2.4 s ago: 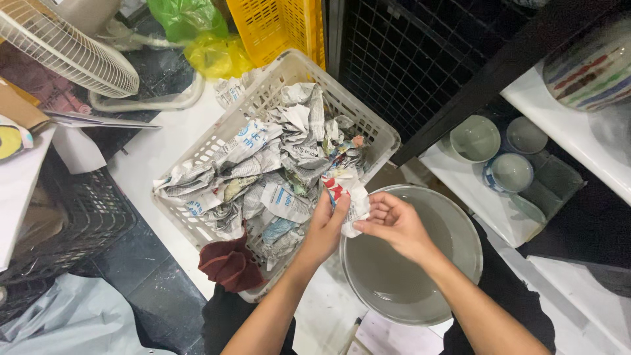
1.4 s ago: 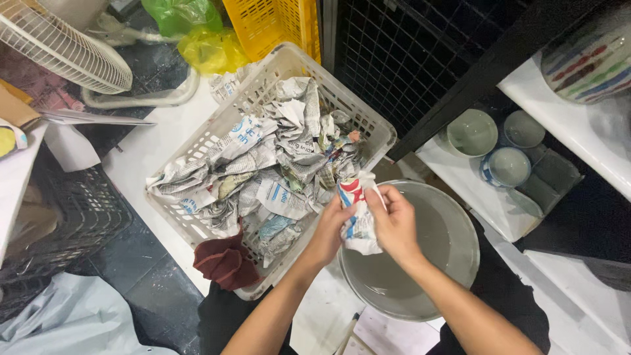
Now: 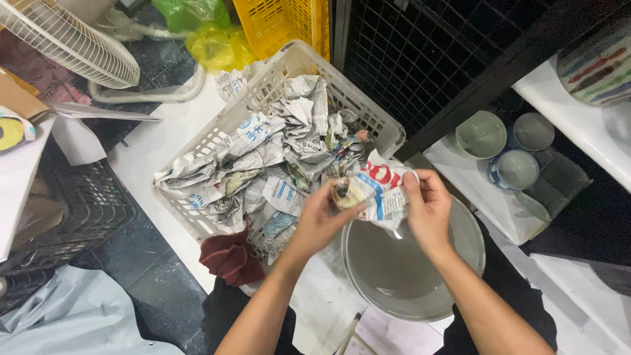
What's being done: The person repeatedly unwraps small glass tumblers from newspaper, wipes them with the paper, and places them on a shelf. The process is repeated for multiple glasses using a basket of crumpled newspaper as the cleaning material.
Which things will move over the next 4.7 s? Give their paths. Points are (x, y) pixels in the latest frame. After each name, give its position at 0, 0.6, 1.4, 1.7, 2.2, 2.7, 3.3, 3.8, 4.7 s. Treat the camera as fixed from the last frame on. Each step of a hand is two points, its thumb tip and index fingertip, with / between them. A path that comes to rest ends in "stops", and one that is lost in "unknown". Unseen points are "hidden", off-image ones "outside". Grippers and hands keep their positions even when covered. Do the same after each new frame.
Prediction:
newspaper sheet with red and blue lettering: (375, 193) (370, 205) (366, 192) (368, 188) (367, 185) (367, 186) (368, 179) (368, 183) (385, 169)
left hand: (363, 208)/(357, 182) (345, 215)/(358, 207) (348, 195)/(341, 182) (343, 198)/(313, 157) (329, 183)/(334, 167) (334, 185)/(332, 168) (312, 173)/(324, 168) (323, 176)/(336, 176) (342, 194)/(352, 190)
right hand: (408, 176)/(405, 177) (394, 196)/(392, 197) (372, 226)/(365, 173) (382, 221)/(373, 169) (392, 219)/(384, 167) (396, 221)/(384, 169) (411, 213)/(401, 159) (400, 207)/(394, 165) (356, 225)/(361, 197)

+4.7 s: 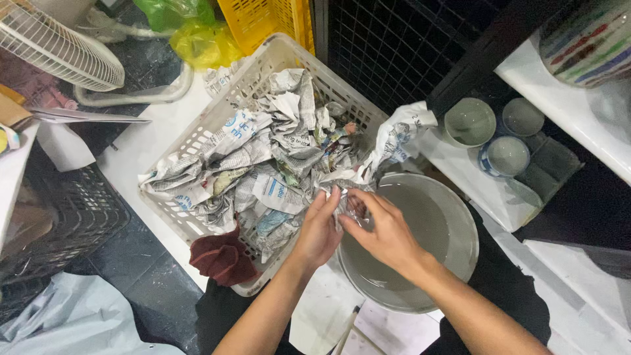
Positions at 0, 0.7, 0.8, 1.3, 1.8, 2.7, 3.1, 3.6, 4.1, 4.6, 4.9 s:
newspaper sheet with red and blue lettering: (375, 163) (332, 151) (334, 156) (356, 187) (357, 195) (338, 170) (334, 177) (346, 205) (344, 202) (345, 197) (349, 217)
small clear footed glass: hidden (381, 187) (379, 188) (415, 187) (395, 208) (420, 176) (420, 174) (402, 182) (411, 171) (400, 176) (406, 180)
left hand: (333, 191)/(343, 185) (308, 185)/(319, 173) (312, 189)/(325, 176) (321, 257)/(328, 198) (341, 237)/(352, 201) (329, 203)/(300, 159) (317, 190)/(319, 174) (323, 209)/(316, 192) (331, 214)/(335, 191) (326, 203)/(333, 191) (320, 209)/(334, 202)
right hand: (347, 220)/(351, 192) (367, 202)/(368, 183) (365, 205)/(366, 172) (393, 209)/(392, 189) (400, 220)/(386, 203) (386, 196)/(404, 189) (390, 192)/(397, 172) (392, 201)/(384, 185) (387, 193)/(388, 163) (378, 196)/(378, 188) (388, 196)/(385, 190)

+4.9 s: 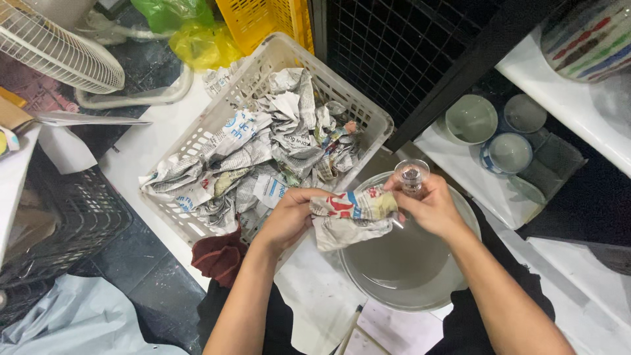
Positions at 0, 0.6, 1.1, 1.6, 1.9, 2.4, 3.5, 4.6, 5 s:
newspaper sheet with red and blue lettering: (353, 215) (361, 230) (355, 234) (347, 196) (351, 200) (354, 206) (305, 168) hidden hidden
small clear footed glass: (411, 178) (406, 188) (394, 182) (389, 189) (387, 190) (385, 190) (386, 193) outside outside
left hand: (324, 207)/(338, 200) (352, 246)/(338, 229) (356, 251)/(371, 229) (361, 226)/(349, 164) (362, 224)/(354, 175) (353, 209)/(333, 207) (311, 175)/(311, 169) (486, 243)/(493, 227) outside
right hand: (393, 194)/(389, 188) (389, 201)/(388, 197) (377, 197)/(374, 182) (366, 215)/(364, 187) (364, 212)/(359, 190) (366, 205)/(366, 193) (377, 206)/(369, 177) outside outside

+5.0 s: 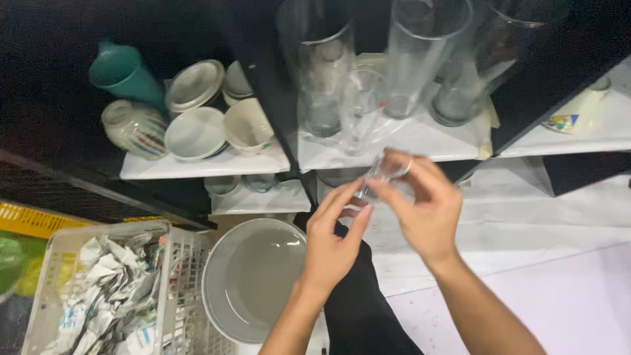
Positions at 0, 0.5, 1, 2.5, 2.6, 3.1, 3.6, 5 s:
small clear footed glass: (383, 175) (404, 121) (391, 113) hidden hidden hidden hidden hidden
newspaper sheet with light blue panel: outside outside outside outside outside outside outside (178, 289)
left hand: (369, 209)/(362, 179) (385, 237)/(387, 222) (375, 260)/(378, 249) outside outside outside outside (162, 311)/(155, 295)
right hand: (375, 186)/(387, 156) (392, 133)/(409, 105) (381, 136)/(403, 101) outside outside outside outside (181, 293)/(181, 285)

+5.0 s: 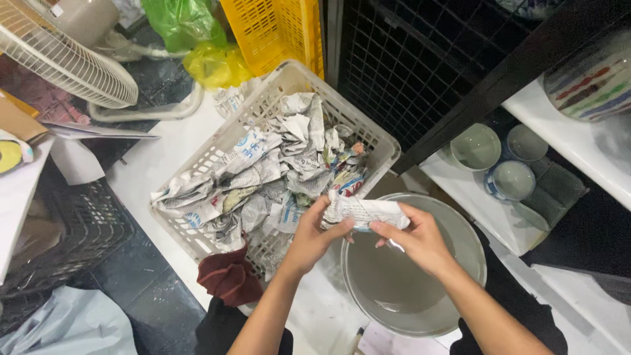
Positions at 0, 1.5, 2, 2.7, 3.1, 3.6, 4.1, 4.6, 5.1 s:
newspaper sheet with light blue panel: (365, 213) (368, 214) (365, 211) (357, 205) (362, 202) (363, 199) (368, 199) (354, 186) (335, 180)
small clear footed glass: hidden hidden hidden hidden hidden hidden hidden (362, 233) (378, 230)
left hand: (350, 224)/(348, 201) (363, 240)/(362, 219) (359, 236)/(360, 216) (356, 240)/(356, 218) (355, 229)/(356, 216) (348, 216)/(356, 213) (368, 245)/(363, 208) (349, 225)/(357, 215) (328, 207)/(336, 204)
right hand: (376, 226)/(372, 213) (382, 220)/(378, 212) (378, 226)/(375, 213) (377, 229)/(377, 215) (377, 235)/(373, 205) (376, 222)/(374, 209) (378, 212)/(379, 207) (378, 220)/(375, 205) (378, 221)/(376, 200)

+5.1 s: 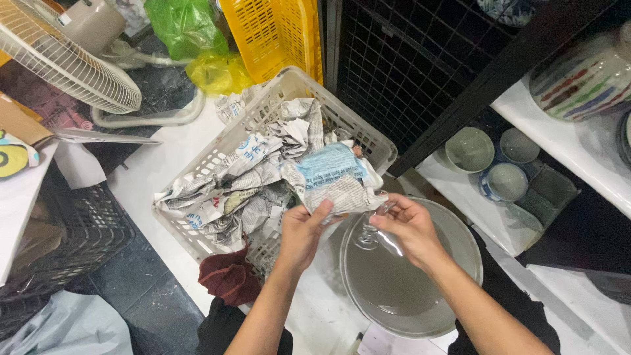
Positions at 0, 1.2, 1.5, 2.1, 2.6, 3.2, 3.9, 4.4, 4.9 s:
newspaper sheet with light blue panel: (333, 179) (352, 209) (357, 217) (364, 209) (357, 216) (357, 234) (359, 208) (350, 227) (354, 238)
small clear footed glass: (375, 227) (409, 210) (413, 212) (411, 211) (407, 215) (406, 226) (400, 215) (389, 223) (390, 224)
left hand: (327, 205)/(334, 203) (346, 236)/(335, 213) (341, 233)/(334, 227) (339, 228)/(324, 207) (336, 224)/(341, 206) (331, 223)/(341, 229) (350, 227)/(351, 218) (359, 241)/(356, 206) (350, 238)/(351, 227)
right hand: (375, 218)/(373, 199) (381, 224)/(378, 202) (386, 223)/(390, 216) (377, 212)/(379, 198) (377, 221)/(375, 199) (395, 221)/(388, 216) (378, 214)/(391, 178) (366, 234)/(362, 209) (367, 232)/(373, 225)

